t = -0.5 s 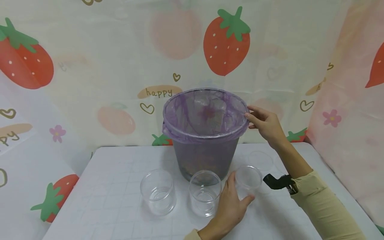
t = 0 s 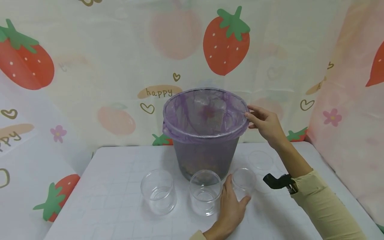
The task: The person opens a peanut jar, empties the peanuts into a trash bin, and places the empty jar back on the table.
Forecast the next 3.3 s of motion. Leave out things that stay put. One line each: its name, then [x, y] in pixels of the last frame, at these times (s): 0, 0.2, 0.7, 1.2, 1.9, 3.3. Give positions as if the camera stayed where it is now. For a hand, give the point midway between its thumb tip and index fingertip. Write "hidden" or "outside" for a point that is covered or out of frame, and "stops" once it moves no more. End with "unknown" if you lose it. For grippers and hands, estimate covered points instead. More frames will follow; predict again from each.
right hand: [240, 111] [240, 110] [240, 111] [239, 111] [240, 111] [250, 120]

